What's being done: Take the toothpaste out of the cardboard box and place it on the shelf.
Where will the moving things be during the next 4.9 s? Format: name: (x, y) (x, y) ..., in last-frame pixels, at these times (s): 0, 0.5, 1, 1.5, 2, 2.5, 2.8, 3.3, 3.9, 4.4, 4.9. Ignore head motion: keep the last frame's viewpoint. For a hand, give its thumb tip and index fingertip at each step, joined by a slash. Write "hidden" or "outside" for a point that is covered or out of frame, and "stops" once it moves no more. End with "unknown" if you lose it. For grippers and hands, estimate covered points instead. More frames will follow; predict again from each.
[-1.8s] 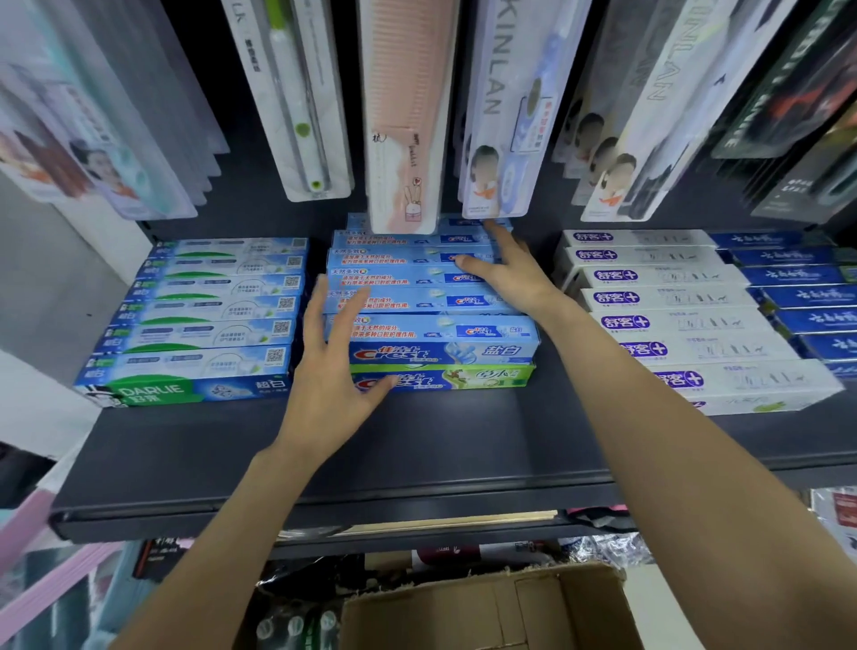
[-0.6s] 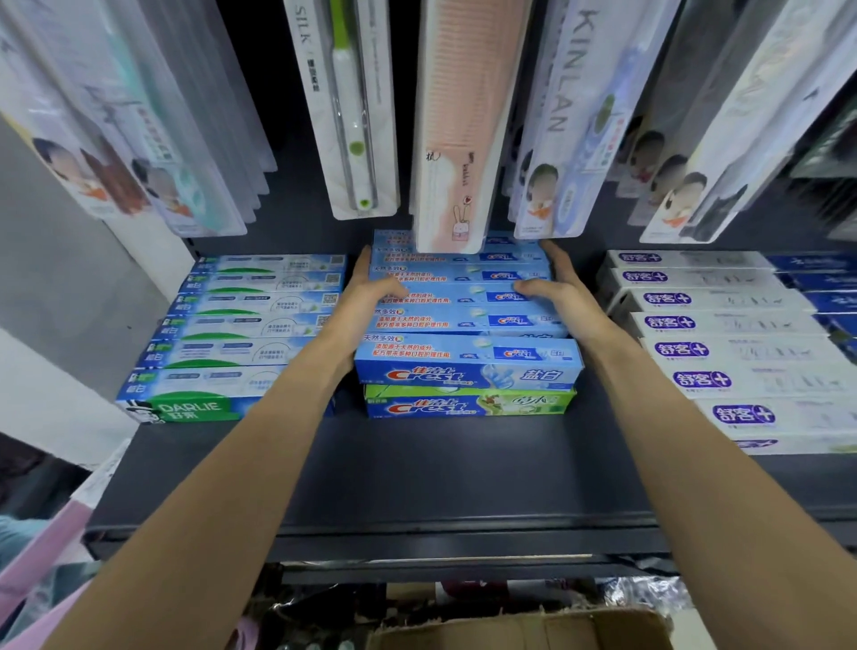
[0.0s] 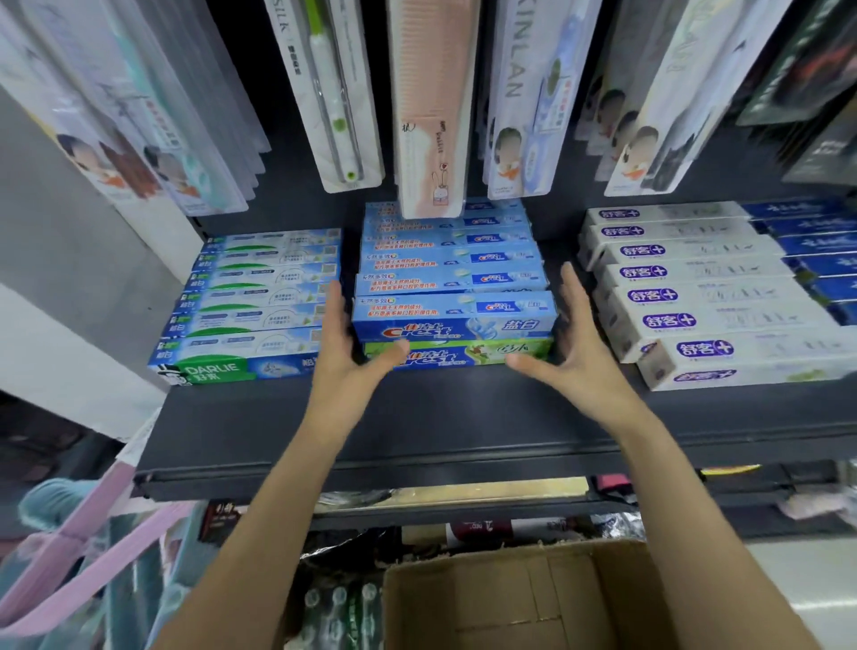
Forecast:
row of white toothpaste boxes: (710, 291) (710, 291) (710, 291) (710, 291) (710, 291) (710, 291) (710, 291) (709, 290) (684, 291) (669, 295) (639, 298)
left hand: (401, 345)/(341, 282) (408, 346)/(341, 274) (393, 310)/(356, 280) (392, 312)/(357, 280) (391, 309)/(360, 277) (384, 310)/(340, 277) (467, 408)/(494, 371) (747, 385)/(647, 288) (767, 371)/(695, 284) (757, 318)/(667, 263) (643, 253)/(582, 215)
right hand: (501, 359)/(557, 264) (497, 334)/(560, 254) (535, 289)/(533, 268) (533, 290)/(537, 268) (533, 289)/(540, 266) (538, 286)/(563, 266) (660, 379)/(630, 353) (768, 375)/(773, 315) (709, 231)/(705, 197) (663, 233)/(663, 202) (668, 239)/(663, 207)

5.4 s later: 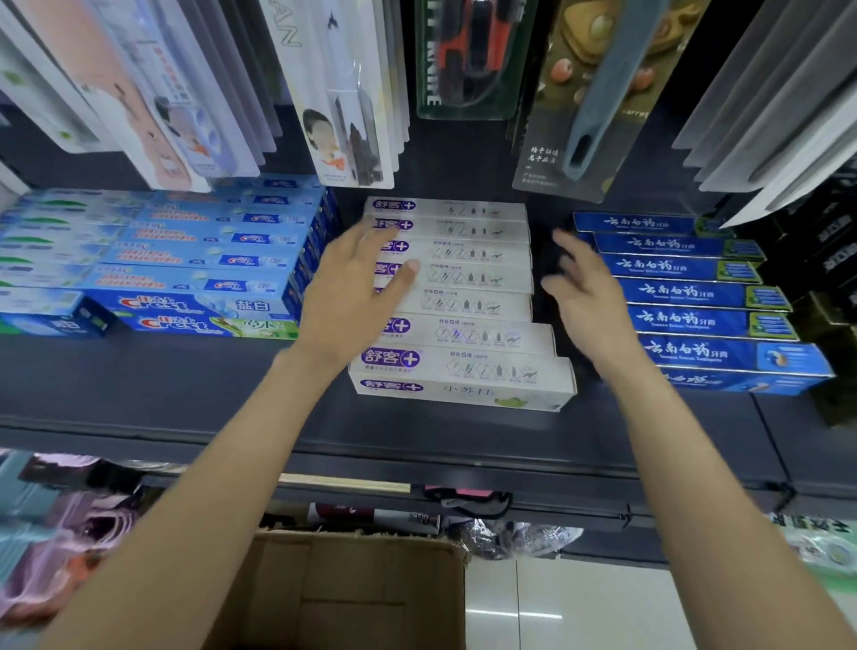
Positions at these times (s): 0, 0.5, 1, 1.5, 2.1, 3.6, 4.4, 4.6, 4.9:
row of white toothpaste boxes: (455, 298) (436, 291) (442, 290) (441, 290) (415, 290) stops
row of dark blue toothpaste boxes: (694, 302) (694, 302) (694, 302) (694, 302) (694, 302) (636, 294) (625, 297) (646, 298) (644, 297)
left hand: (412, 259)/(392, 220) (400, 345)/(345, 277) (399, 343)/(359, 268) (400, 338)/(366, 271) (640, 489)/(634, 412) (641, 271)/(591, 220) (636, 274)/(572, 219) (658, 262)/(622, 215) (634, 381)/(637, 297)
right hand: (544, 279)/(550, 231) (485, 353)/(521, 299) (483, 330)/(522, 277) (493, 314)/(518, 284) outside/(830, 443) (683, 273)/(696, 230) (678, 277)/(689, 233) (738, 325)/(755, 274) (689, 378)/(730, 294)

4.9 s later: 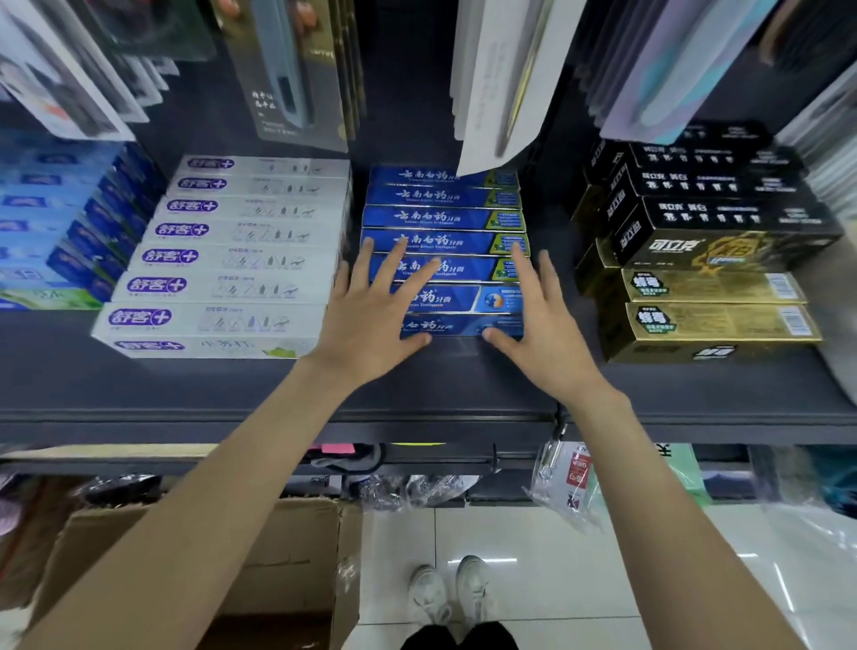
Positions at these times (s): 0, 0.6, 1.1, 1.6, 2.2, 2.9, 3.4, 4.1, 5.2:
stack of black and gold toothpaste boxes: (703, 241) (703, 241) (703, 241) (651, 240) (642, 238) (641, 244) (644, 246) (673, 241) (668, 237)
left hand: (436, 331)/(434, 249) (436, 328)/(436, 246) (706, 365)/(677, 233) (699, 347)/(697, 214) (696, 244)/(653, 172) (674, 201)/(615, 157) (691, 168)/(625, 131) (683, 230)/(618, 198) (641, 252)/(615, 203)
right hand: (483, 325)/(513, 243) (495, 325)/(503, 259) (796, 313)/outside (799, 245)/(831, 194) (760, 178)/(779, 140) (766, 167)/(767, 138) (735, 170)/(748, 127) outside/(839, 193) (780, 247)/(775, 218)

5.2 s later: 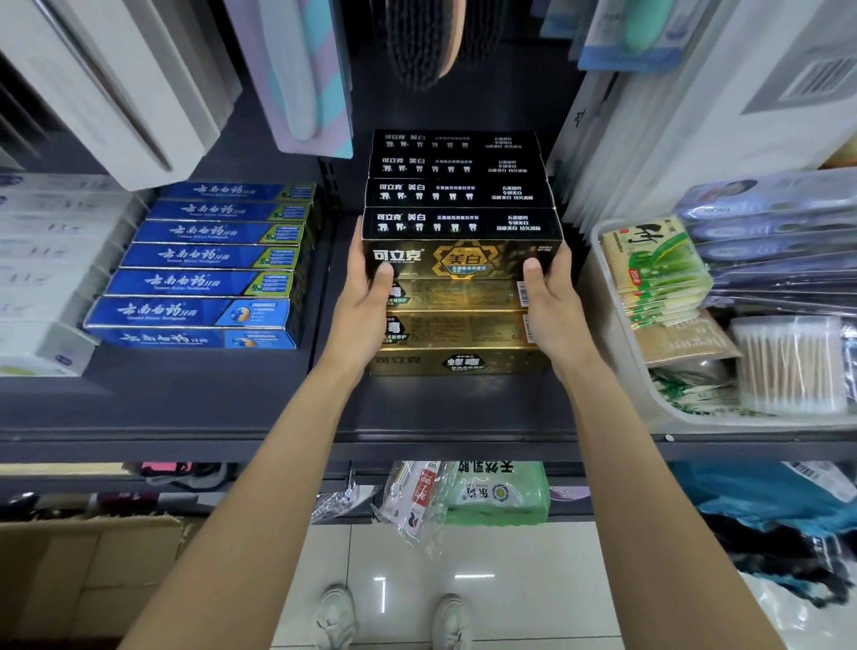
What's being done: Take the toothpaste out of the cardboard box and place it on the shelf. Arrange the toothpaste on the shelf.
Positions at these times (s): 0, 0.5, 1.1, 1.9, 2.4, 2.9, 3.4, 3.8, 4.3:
stack of black and gold toothpaste boxes: (461, 249) (459, 253) (460, 253) (459, 253) (319, 335) hidden hidden hidden hidden
open cardboard box: (74, 583) (74, 583) (74, 583) (74, 583) (74, 583) (131, 567) (85, 629) outside outside
left hand: (387, 265)/(362, 216) (378, 271)/(348, 237) (411, 333)/(361, 273) (409, 322)/(352, 263) outside/(6, 585) outside outside unknown
right hand: (533, 259)/(542, 229) (536, 267)/(556, 239) (513, 318)/(544, 276) (510, 324)/(535, 278) (155, 552)/(155, 527) (117, 639)/(182, 585) outside/(95, 637) outside unknown

